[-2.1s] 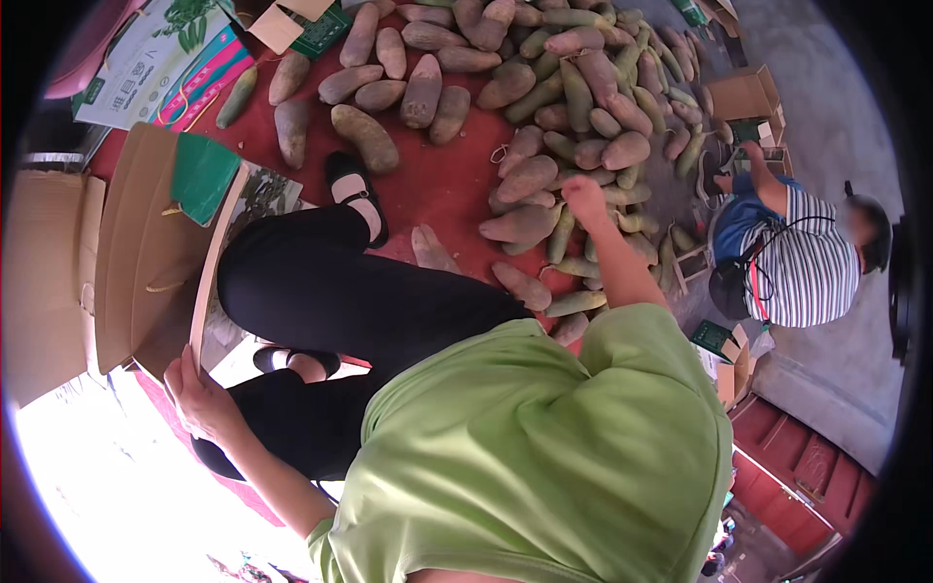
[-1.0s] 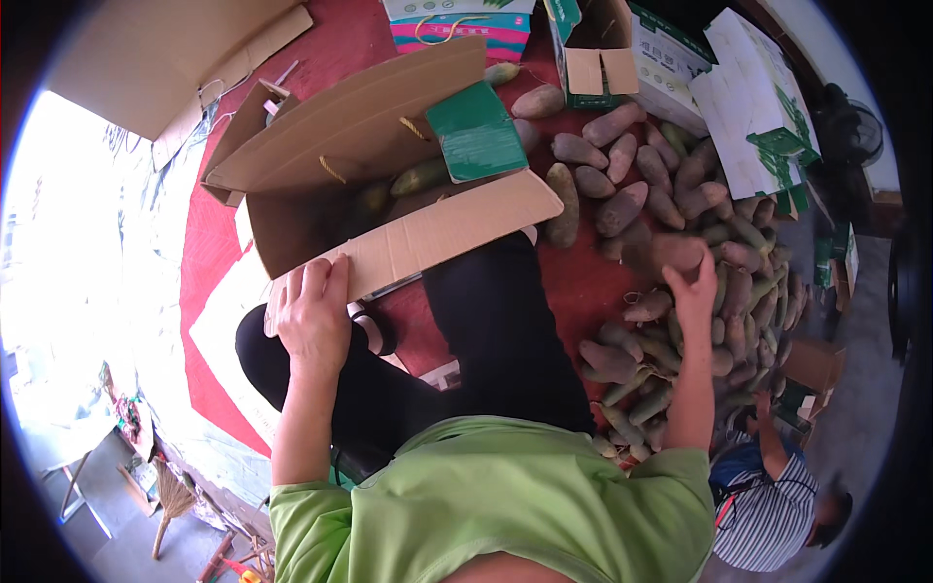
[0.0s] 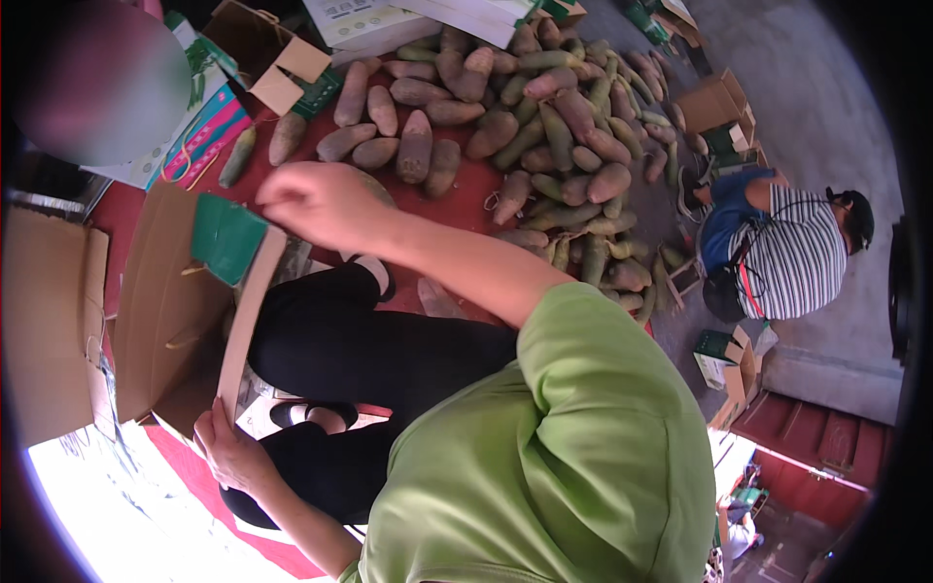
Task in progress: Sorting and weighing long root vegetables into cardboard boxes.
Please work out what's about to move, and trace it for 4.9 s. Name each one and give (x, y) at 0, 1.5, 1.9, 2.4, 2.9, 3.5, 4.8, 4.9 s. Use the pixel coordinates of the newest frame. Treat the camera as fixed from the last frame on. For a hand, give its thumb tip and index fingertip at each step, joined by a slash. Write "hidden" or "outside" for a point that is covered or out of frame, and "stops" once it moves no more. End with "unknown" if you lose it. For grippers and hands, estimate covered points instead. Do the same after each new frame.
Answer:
yellow-green radish: hidden (522, 277) (522, 277) (522, 277) (517, 288) (396, 144) hidden hidden
left hand: (226, 420)/(214, 401) (211, 417)/(204, 402) (209, 421)/(201, 408) (209, 428)/(200, 411) (226, 439)/(215, 413) (241, 423)/(229, 393) (226, 425)/(215, 392) (225, 424)/(213, 395)
right hand: (274, 212)/(270, 202) (507, 252)/(509, 255) (532, 304)/(537, 304) (520, 270)/(529, 277) (512, 289)/(522, 286) (412, 173)/(405, 121) (517, 234)/(517, 231) (536, 268)/(535, 268)

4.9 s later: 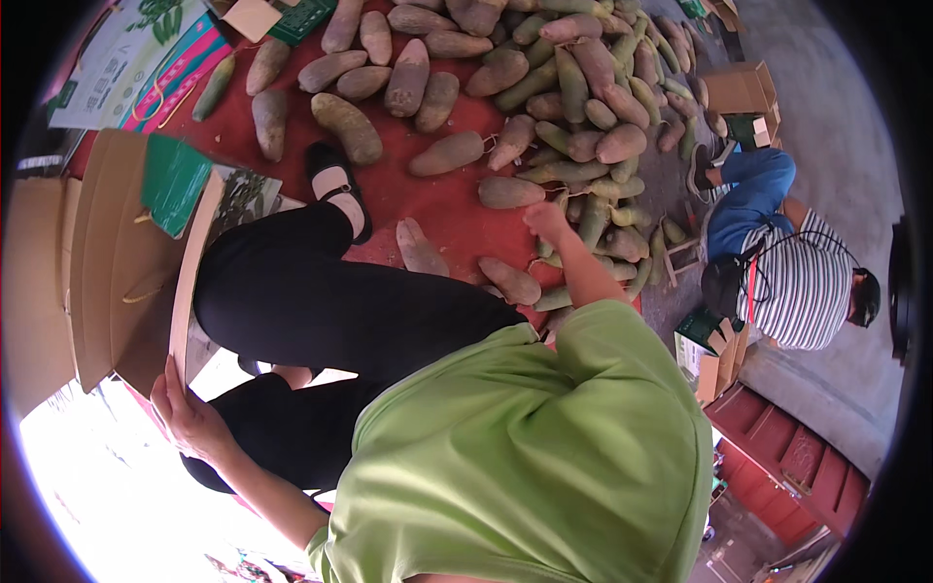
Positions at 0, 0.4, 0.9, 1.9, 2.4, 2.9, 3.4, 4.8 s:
green and white cardboard box: (168, 265) (159, 263) (156, 267) (156, 284) (143, 292) (156, 262) (164, 249) (153, 276)
slender green radish: (548, 240) (545, 220) (525, 214) (489, 163) (72, 242) hidden hidden hidden
long green radish: (592, 223) (592, 223) (592, 223) (592, 223) (592, 223) (592, 223) (592, 223) (566, 225)
right hand: (524, 223)/(523, 223) (535, 241)/(551, 232) (535, 216)/(539, 224) (483, 187)/(496, 153) (140, 218)/(115, 162) (380, 139)/(377, 131) (486, 235)/(487, 232) (558, 218)/(559, 223)

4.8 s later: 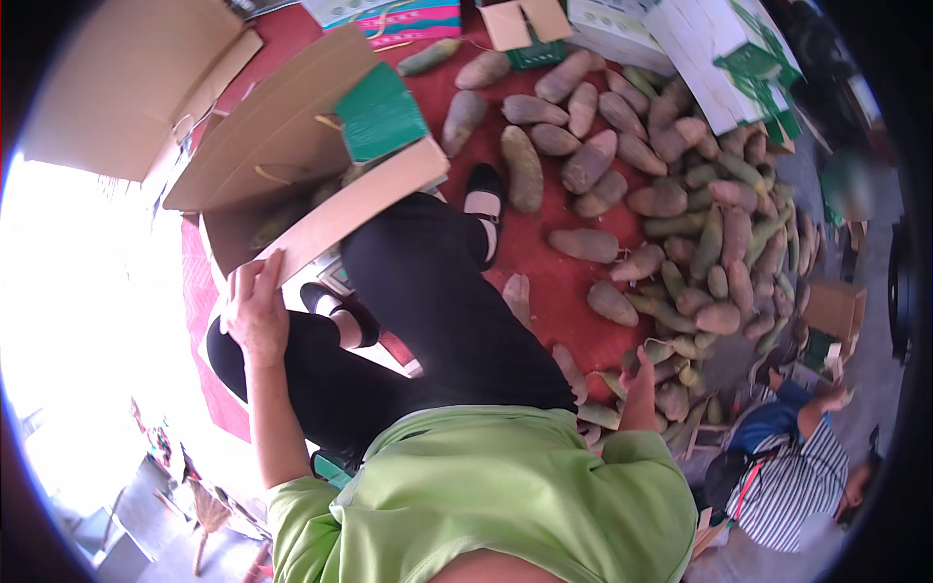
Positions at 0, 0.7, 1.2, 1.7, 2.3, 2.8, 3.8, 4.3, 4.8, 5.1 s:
green and white cardboard box: (306, 175) (281, 185) (284, 194) (303, 184) (317, 168) (312, 167) (289, 185) (292, 192) (305, 183) (312, 174)
plump brownish radish: (612, 303) (612, 303) (612, 303) (612, 303) (612, 303) (603, 296) (591, 214) (280, 104) (319, 197) (319, 197)
long green radish: (641, 357) (587, 172) (293, 165) (322, 179) stops
left hand: (270, 285)/(277, 253) (288, 293)/(283, 256) (287, 288)/(285, 258) (272, 279)/(276, 254) (263, 271)/(269, 249) (258, 275)/(264, 249) (278, 285)/(280, 257) (279, 276)/(282, 256) (278, 271)/(281, 251) (266, 271)/(272, 251)
right hand: (637, 347)/(636, 353) (588, 246)/(595, 206) (353, 171)/(343, 132) (405, 107)/(407, 53) (561, 341)/(563, 339) (608, 307)/(617, 290) (577, 237)/(605, 200) (258, 155)/(238, 76) (458, 108)/(464, 73) (596, 281)/(600, 271)

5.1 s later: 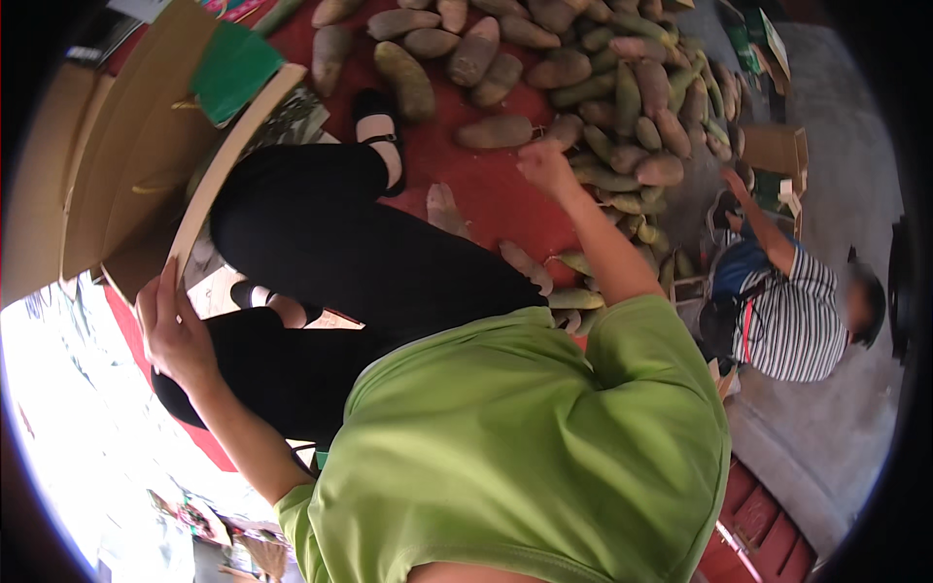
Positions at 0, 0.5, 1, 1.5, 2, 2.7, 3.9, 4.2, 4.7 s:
green and white cardboard box: (182, 160) (198, 152) (180, 163) (174, 181) (174, 187) (168, 197) (158, 202) (159, 188) (168, 177)
pinkish-brown radish: (525, 267) (525, 267) (524, 263) (504, 196) outside (149, 213) stops
left hand: (174, 285)/(171, 260) (168, 281)/(168, 257) (181, 291)/(179, 260) (190, 287)/(182, 259) (206, 301)/(191, 271) (195, 298)/(186, 272) (178, 283)/(156, 269) (174, 275)/(160, 266) (160, 258)/(156, 259)
right hand: (521, 164)/(522, 154) (524, 257)/(527, 251) (504, 263)/(523, 247) (502, 198)/(511, 167) outside (130, 174)/(139, 144) (473, 175)/(472, 170) (377, 27)/(373, 18) (183, 30)/(176, 20)

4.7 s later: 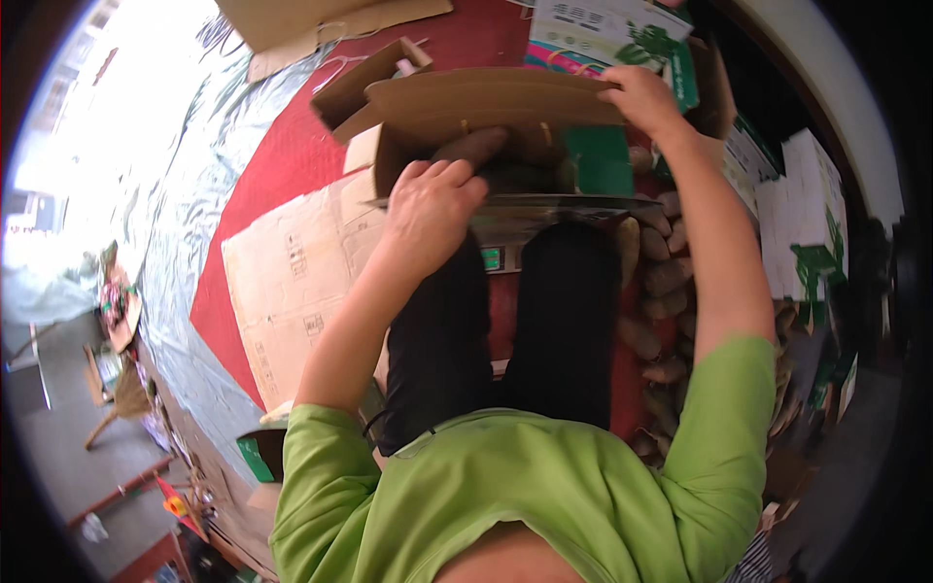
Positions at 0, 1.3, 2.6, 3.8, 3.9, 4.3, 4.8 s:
green and white cardboard box: (503, 157) (275, 383) (267, 399) stops
left hand: (475, 201)/(472, 197) (240, 423)/(242, 423) (339, 293)/(343, 281) (522, 200)/(532, 197) (518, 201)/(527, 199) (488, 209)/(498, 207) (476, 210)/(481, 207)
right hand: (601, 96)/(601, 81) (274, 323)/(277, 317) (687, 351)/(685, 350) (768, 178)/(779, 168) (776, 186)/(782, 177) (802, 251)/(808, 254) (805, 231)/(806, 238)

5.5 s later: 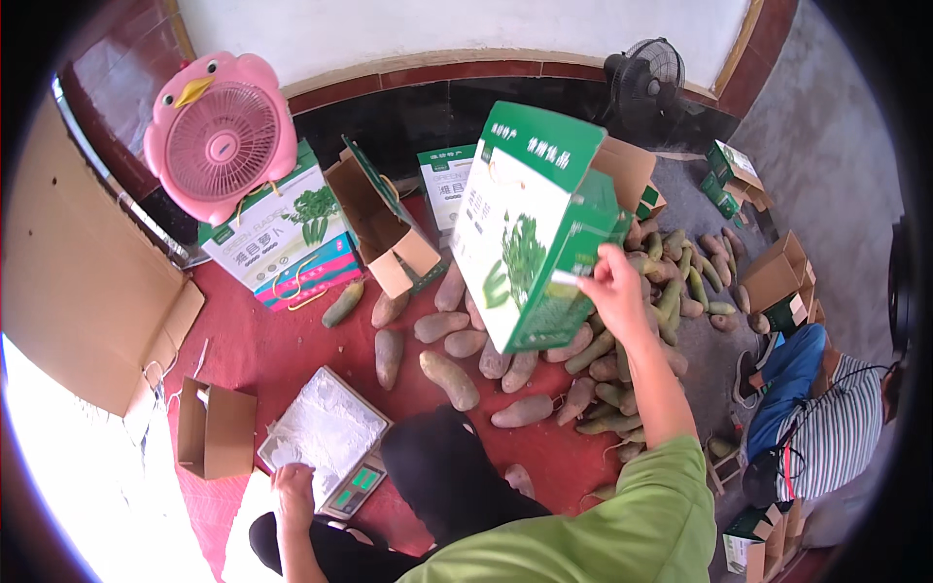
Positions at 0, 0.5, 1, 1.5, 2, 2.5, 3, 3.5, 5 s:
green and white cardboard box: (536, 226) (466, 237) (252, 404) (262, 454) (276, 452) (279, 453) (289, 441) (285, 436) (268, 454)
pale pinkish radish: (518, 480) (518, 480) (518, 480) (518, 480) (518, 480) (518, 480) (518, 480) (518, 480) (290, 464)
left hand: (310, 479)/(313, 474) (288, 497)/(267, 472) (214, 517)/(160, 495) (249, 535)/(243, 531) (270, 505)/(270, 501) (275, 502)/(274, 498) (269, 502)/(265, 497) (263, 506)/(260, 501) (290, 513)/(287, 508)
right hand: (580, 283)/(592, 259) (592, 361)/(594, 351) (368, 388)/(351, 385) (341, 370)/(315, 372) (467, 386)/(464, 378) (510, 462)/(509, 459) (532, 463)/(531, 461) (530, 479)/(536, 468) (327, 456)/(288, 450)

